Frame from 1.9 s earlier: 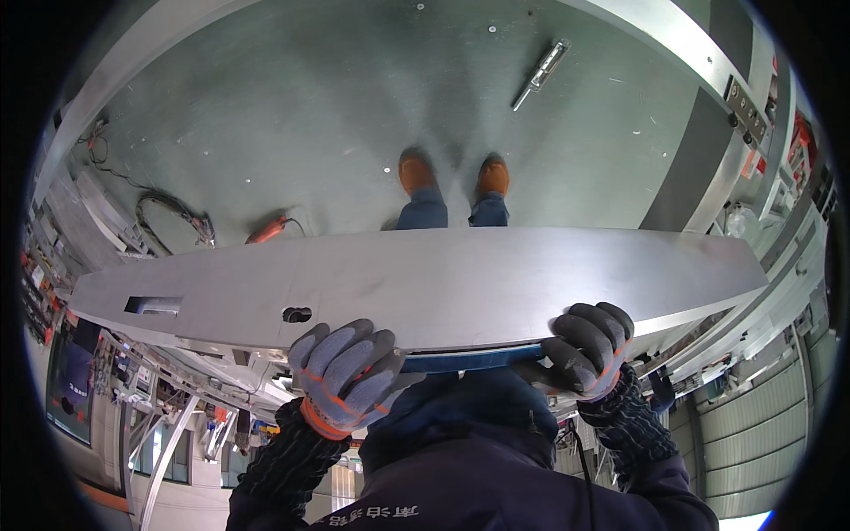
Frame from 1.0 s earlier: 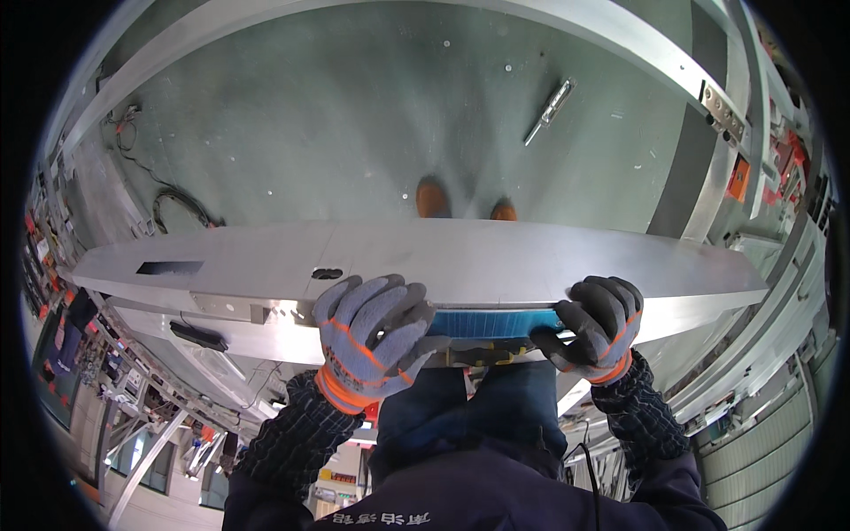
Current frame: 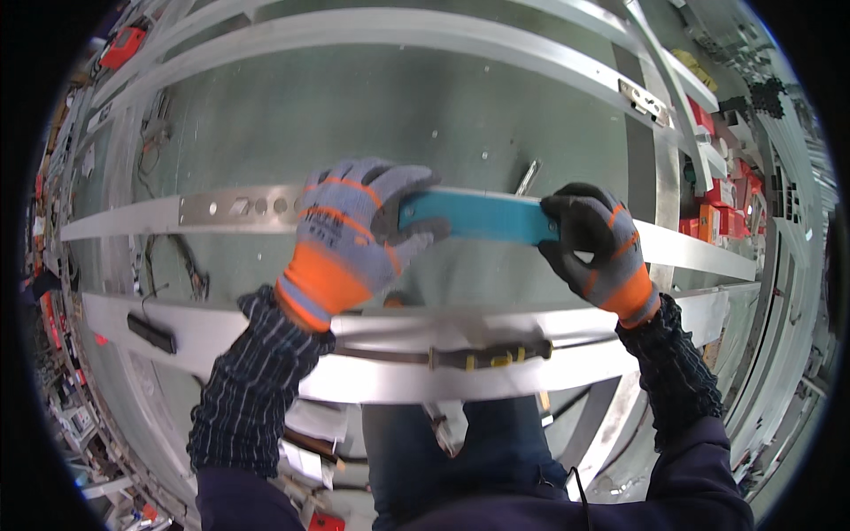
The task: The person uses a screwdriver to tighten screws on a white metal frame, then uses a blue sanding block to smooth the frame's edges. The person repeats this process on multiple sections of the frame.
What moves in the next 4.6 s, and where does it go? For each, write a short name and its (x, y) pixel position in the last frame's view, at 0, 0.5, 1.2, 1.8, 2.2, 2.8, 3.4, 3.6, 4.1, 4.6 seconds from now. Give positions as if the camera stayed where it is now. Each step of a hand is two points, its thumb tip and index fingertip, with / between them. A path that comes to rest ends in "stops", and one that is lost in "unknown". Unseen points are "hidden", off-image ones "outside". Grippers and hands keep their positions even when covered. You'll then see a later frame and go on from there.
blue-faced electric lock with wires: (478, 216) (491, 198) (484, 180) (473, 169) (471, 173) (475, 168) (503, 174) (550, 167) hidden (196, 377)
left hand: (429, 232)/(426, 186) (421, 213)/(424, 177) (395, 177)/(404, 149) (382, 168)/(384, 135) (383, 171)/(382, 128) (387, 173)/(394, 136) (449, 216)/(454, 143) (459, 218)/(460, 130) unknown
right hand: (550, 250)/(551, 210) (569, 236)/(560, 202) (558, 208)/(550, 174) (548, 188)/(543, 159) (548, 192)/(544, 162) (547, 202)/(547, 161) (579, 239)/(583, 180) (661, 263)/(644, 170) (600, 200)/(592, 178) (572, 335)/(577, 298)

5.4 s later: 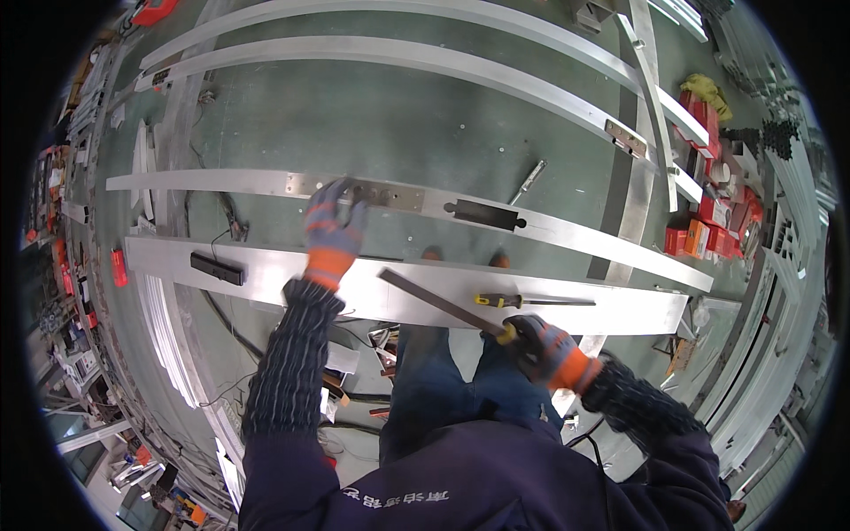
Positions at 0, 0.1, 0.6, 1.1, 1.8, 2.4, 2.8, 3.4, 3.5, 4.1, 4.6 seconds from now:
blue-faced electric lock with wires: (305, 282) (308, 281) (322, 274) stops
flat file with black and yellow handle: (465, 316) (505, 314) (547, 269) (548, 218) (537, 212) (543, 210) (538, 208) (529, 204) (521, 199) (489, 211) (465, 182)
left hand: (361, 201)/(348, 183) (401, 173)/(389, 161) (422, 174)/(406, 180) (426, 189)/(413, 191) (429, 191)/(416, 195) (428, 190)/(416, 195) (427, 192)/(416, 196) (429, 190)/(418, 194) (428, 192)/(418, 196) (435, 191)/(423, 196) (436, 187)/(425, 191)
right hand: (511, 356)/(506, 322) (523, 364)/(517, 325) (564, 280)/(528, 296) (550, 243)/(526, 244) (539, 233)/(522, 244) (536, 231)/(541, 255) (532, 229)/(540, 257) (526, 229)/(530, 253) (524, 226)/(524, 248) (493, 218)/(482, 237) (482, 217)/(478, 232)

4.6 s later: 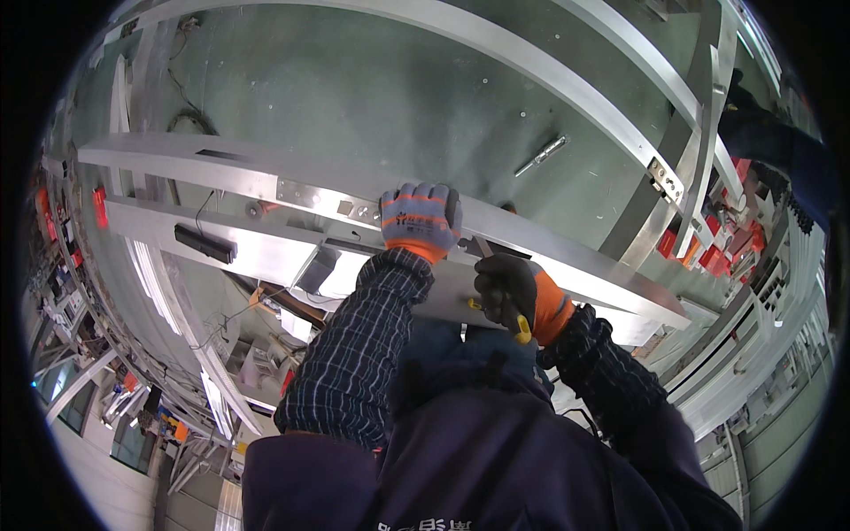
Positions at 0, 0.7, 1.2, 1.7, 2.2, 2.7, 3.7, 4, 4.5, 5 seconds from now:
flat file with black and yellow handle: (489, 256) (499, 256) (538, 296) (530, 273) (546, 290) (546, 293) (534, 299) (516, 292) (505, 277) (492, 258)
right hand: (496, 283)/(488, 291) (505, 277)/(492, 284) (538, 295)/(536, 312) (537, 285)/(525, 298) (552, 300)/(542, 314) (545, 308)/(538, 315) (535, 303)/(525, 318) (515, 297)/(511, 315) (502, 277)/(495, 297) (497, 286)/(489, 288)

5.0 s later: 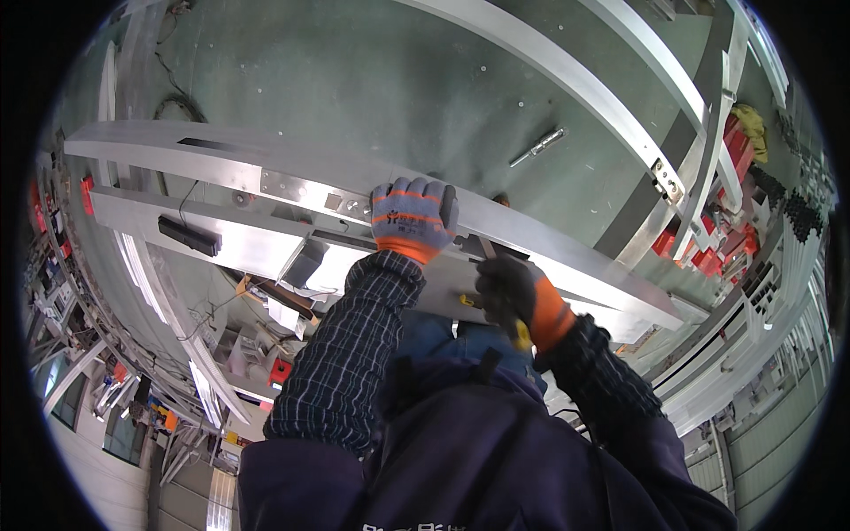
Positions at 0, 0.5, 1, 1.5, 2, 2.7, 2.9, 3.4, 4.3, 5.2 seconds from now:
flat file with black and yellow handle: (491, 258) (520, 297) (506, 260) (522, 285) (543, 305) (553, 305) (547, 297) (554, 308) (497, 254) (532, 292)
right hand: (495, 288)/(486, 288) (517, 293)/(508, 316) (503, 284)/(494, 289) (526, 297)/(518, 310) (544, 323)/(527, 320) (559, 308)/(544, 318) (549, 315)/(537, 315) (558, 323)/(543, 333) (504, 273)/(495, 286) (534, 298)/(518, 305)

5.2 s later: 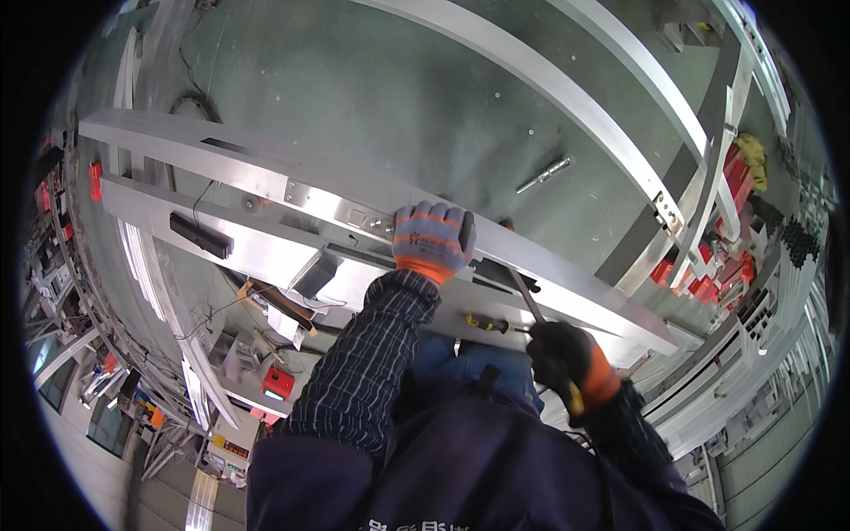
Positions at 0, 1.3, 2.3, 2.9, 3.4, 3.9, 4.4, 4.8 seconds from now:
flat file with black and yellow handle: (537, 315) (490, 277) (518, 302) (522, 308) (534, 316) (513, 281) (532, 313) (538, 320)
right hand: (539, 321)/(523, 327) (510, 292)/(506, 297) (518, 310)/(500, 310) (523, 331)/(509, 320) (538, 326)/(518, 319) (516, 311)/(501, 299) (537, 326)/(518, 321) (540, 336)/(523, 332)

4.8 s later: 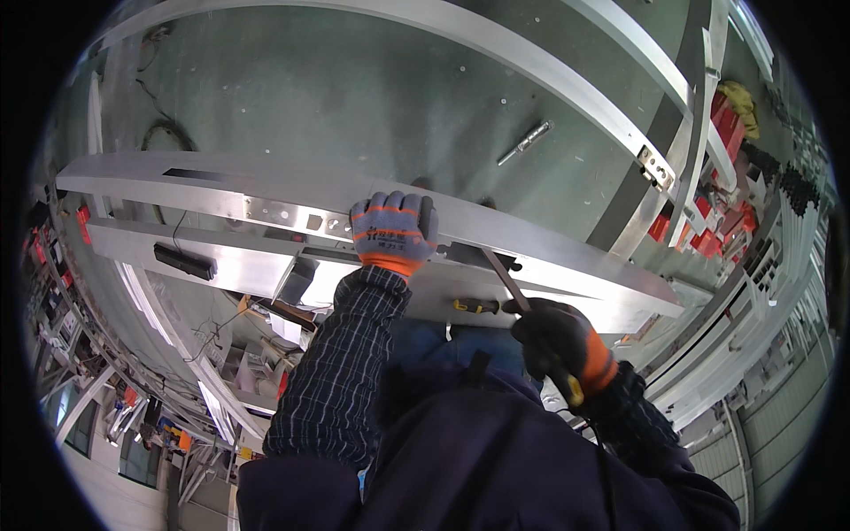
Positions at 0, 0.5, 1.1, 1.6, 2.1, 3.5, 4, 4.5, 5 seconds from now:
flat file with black and yellow handle: (522, 301) (517, 289) (523, 298) (523, 296) (504, 267) (528, 285) (522, 275) (544, 306) (525, 284)
right hand: (526, 318)/(508, 316) (520, 305)/(505, 306) (526, 316)/(506, 306) (527, 300)/(509, 305) (506, 286)/(495, 290) (531, 300)/(514, 297) (530, 289)/(517, 298) (545, 327)/(532, 324) (527, 292)/(511, 298)

